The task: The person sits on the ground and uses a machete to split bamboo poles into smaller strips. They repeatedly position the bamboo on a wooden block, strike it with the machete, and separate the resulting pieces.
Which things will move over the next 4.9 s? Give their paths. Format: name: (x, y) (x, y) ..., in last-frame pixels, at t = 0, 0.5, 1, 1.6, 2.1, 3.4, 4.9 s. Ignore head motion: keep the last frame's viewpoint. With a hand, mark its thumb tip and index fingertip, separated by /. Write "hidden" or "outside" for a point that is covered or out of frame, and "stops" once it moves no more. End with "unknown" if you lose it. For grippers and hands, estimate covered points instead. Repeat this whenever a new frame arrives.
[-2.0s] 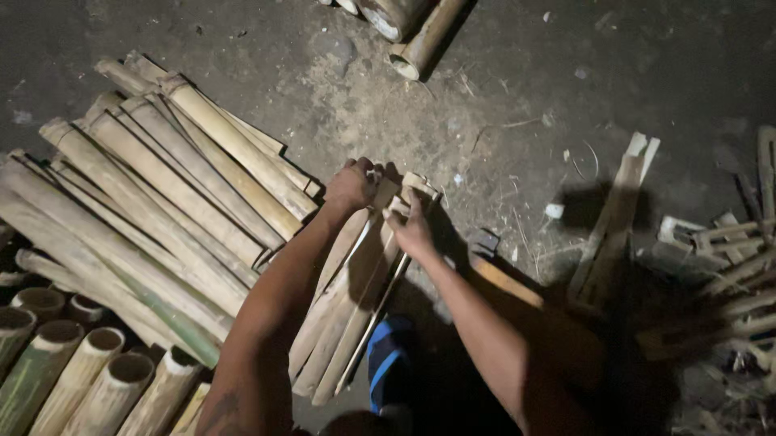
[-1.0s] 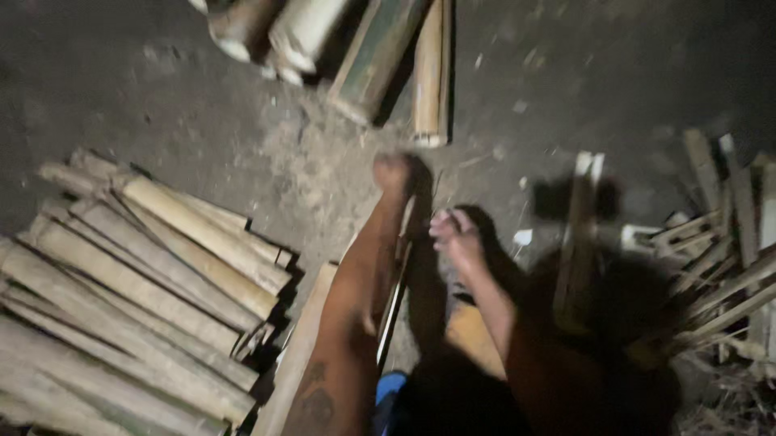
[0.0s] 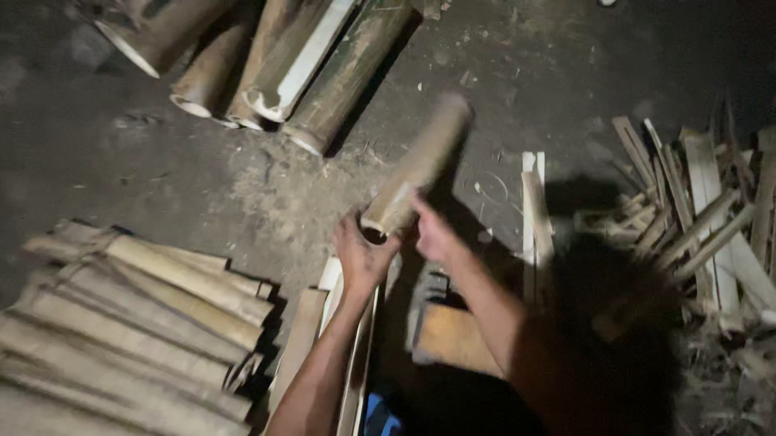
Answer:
blue-handled machete: hidden (534, 323) (619, 335) (600, 403) (642, 435) (620, 365) outside
left hand: (397, 231)/(356, 203) (526, 377)/(512, 300) outside/(588, 381) outside/(566, 352) outside/(581, 361) (624, 399)/(575, 322) outside/(671, 413)
right hand: (419, 187)/(405, 190) (513, 344)/(531, 327) (603, 415)/(608, 398) outside outside outside/(653, 427) outside

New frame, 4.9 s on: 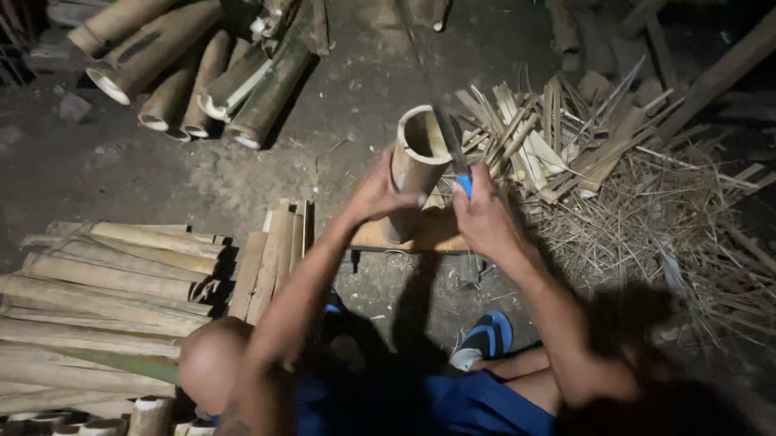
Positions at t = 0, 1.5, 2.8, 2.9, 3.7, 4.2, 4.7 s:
tan bamboo section: (416, 172) (419, 184) (422, 162) (420, 161) (417, 176) (416, 177) (429, 144)
blue-handled machete: (439, 111) (462, 145) (486, 98) (466, 120) (487, 139) (450, 130) (468, 111)
left hand: (427, 200)/(406, 126) (416, 209)/(410, 136) (438, 184)/(397, 119) (442, 179)/(396, 117) (409, 202)/(409, 132) (414, 203)/(415, 132) (411, 185)/(398, 96)
right hand: (455, 178)/(468, 165) (461, 217)/(466, 183) (446, 178)/(466, 152) (441, 185)/(452, 171) (482, 213)/(483, 179) (464, 217)/(467, 184) (474, 197)/(488, 189)

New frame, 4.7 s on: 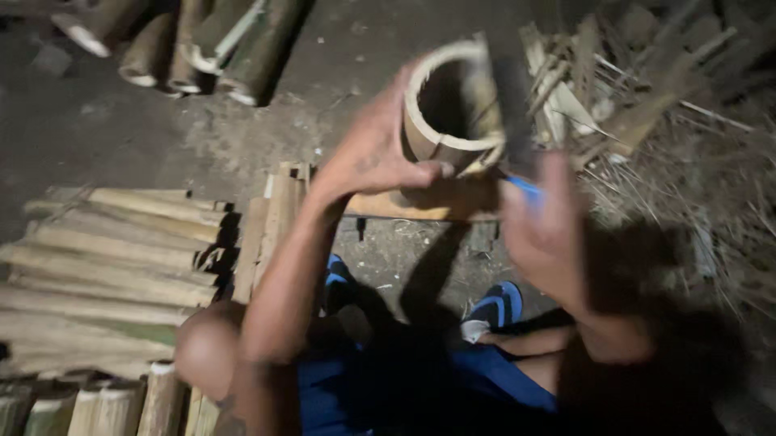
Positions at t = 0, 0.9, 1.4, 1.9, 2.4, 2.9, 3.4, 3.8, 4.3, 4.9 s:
tan bamboo section: (449, 127) (436, 135) (426, 125) (412, 161) (372, 139) (409, 153) (374, 149) (397, 146) (411, 149) (422, 151)
blue-handled machete: (509, 109) (475, 171) (425, 239) stops
bunch of split bamboo slats: hidden hidden hidden hidden (504, 226) (427, 183) (485, 209) (463, 235) (433, 180) (430, 208)
left hand: (427, 171)/(416, 74) (452, 159)/(401, 92) (453, 140)/(393, 77) (455, 94)/(453, 78) (367, 52)/(362, 39) (457, 115)/(440, 105) (383, 92)/(377, 84) (440, 64)/(424, 61) (448, 82)/(452, 85) (442, 86)/(448, 94)
right hand: (497, 188)/(512, 178) (463, 209)/(476, 207) (465, 160)/(498, 112) (421, 144)/(454, 118) (472, 205)/(504, 175) (427, 158)/(452, 134) (486, 160)/(508, 146) (463, 189)/(476, 169) (436, 154)/(471, 133) (443, 172)/(464, 141)

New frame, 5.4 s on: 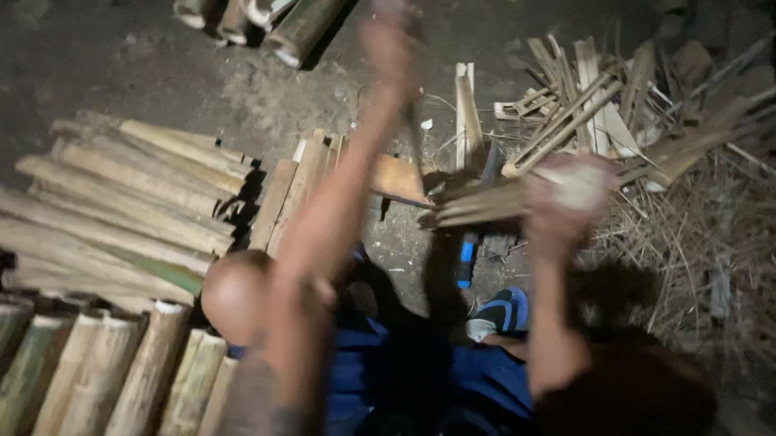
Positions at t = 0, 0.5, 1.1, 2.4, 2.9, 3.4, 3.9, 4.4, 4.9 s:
tan bamboo section: (406, 109) (373, 91) (319, 60) (494, 162) (500, 160) (501, 164) (491, 143) (461, 152) (424, 105)
blue-handled machete: (478, 216) (478, 216) (478, 216) (524, 116) (523, 110) (509, 103) (504, 87) (440, 147) (436, 167)
bunch of split bamboo slats: (509, 200) (372, 158) (341, 195) stops
right hand: (556, 164)/(596, 155) (476, 96)/(471, 93) (405, 167)/(418, 164) (520, 222)/(519, 193) (524, 223)/(530, 206) (523, 219)/(537, 201) (531, 180)/(540, 162) (485, 212)/(495, 207) (449, 210)/(457, 202)

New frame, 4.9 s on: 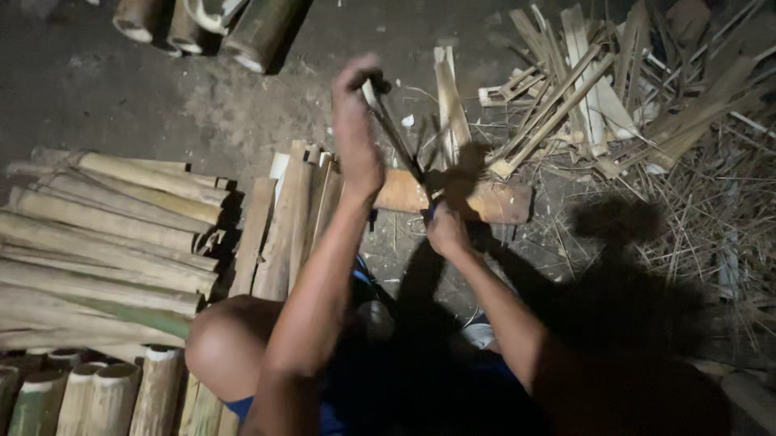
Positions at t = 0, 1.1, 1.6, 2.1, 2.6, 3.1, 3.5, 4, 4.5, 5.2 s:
tan bamboo section: (390, 127) (394, 117) (410, 123) (363, 173) (399, 172) (390, 177) (384, 173) (401, 164) (396, 167) (390, 190)
blue-handled machete: (415, 172) (444, 137) (431, 173) (500, 207) (423, 185) (451, 217) (418, 188) (402, 171) (443, 206) (438, 200)
left hand: (353, 107)/(369, 81) (374, 49)/(354, 10) (403, 40)/(389, 5) (313, 130)/(302, 109) (394, 145)/(384, 136) (367, 137)/(361, 131) (347, 124)/(345, 114) (383, 122)/(353, 121) (379, 121)/(358, 124) (370, 169)/(367, 156)
right hand: (434, 215)/(441, 205) (451, 190)/(455, 183) (444, 217)/(455, 204) (474, 243)/(490, 224) (448, 246)/(442, 252) (453, 241)/(454, 254) (432, 232)/(434, 238) (426, 231)/(427, 228) (444, 233)/(445, 238) (447, 229)/(453, 237)

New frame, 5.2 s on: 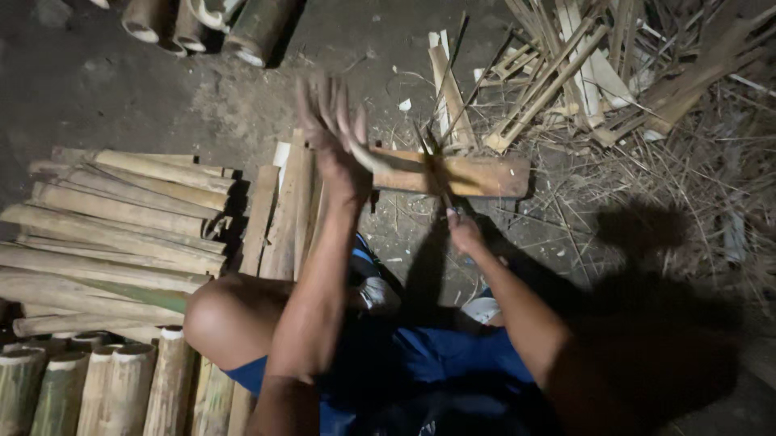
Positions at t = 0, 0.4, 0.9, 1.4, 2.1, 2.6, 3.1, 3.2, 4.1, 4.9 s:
tan bamboo section: (382, 163) (388, 147) (382, 132) (358, 145) (366, 121) (370, 124) (334, 126) (333, 128) (216, 206) (154, 189)
blue-handled machete: (436, 179) (457, 184) (434, 167) (428, 176) (406, 153) (416, 158) (434, 178) (437, 179) (318, 205) (321, 205)
left hand: (360, 143)/(358, 130) (399, 145)/(390, 131) (359, 96)/(365, 90) (322, 104)/(317, 106) (375, 112)/(319, 74) (368, 96)/(328, 87) (364, 127)/(314, 125) (373, 132)/(325, 121) (269, 214)/(251, 228) (319, 235)/(319, 232)
right hand: (446, 207)/(453, 216) (463, 214)/(461, 233) (445, 210)/(450, 208) (439, 207)/(448, 198) (435, 215)/(438, 207) (433, 212)/(436, 211) (444, 210)/(446, 213) (443, 209)/(444, 216) (351, 237)/(363, 244) (353, 246)/(366, 250)

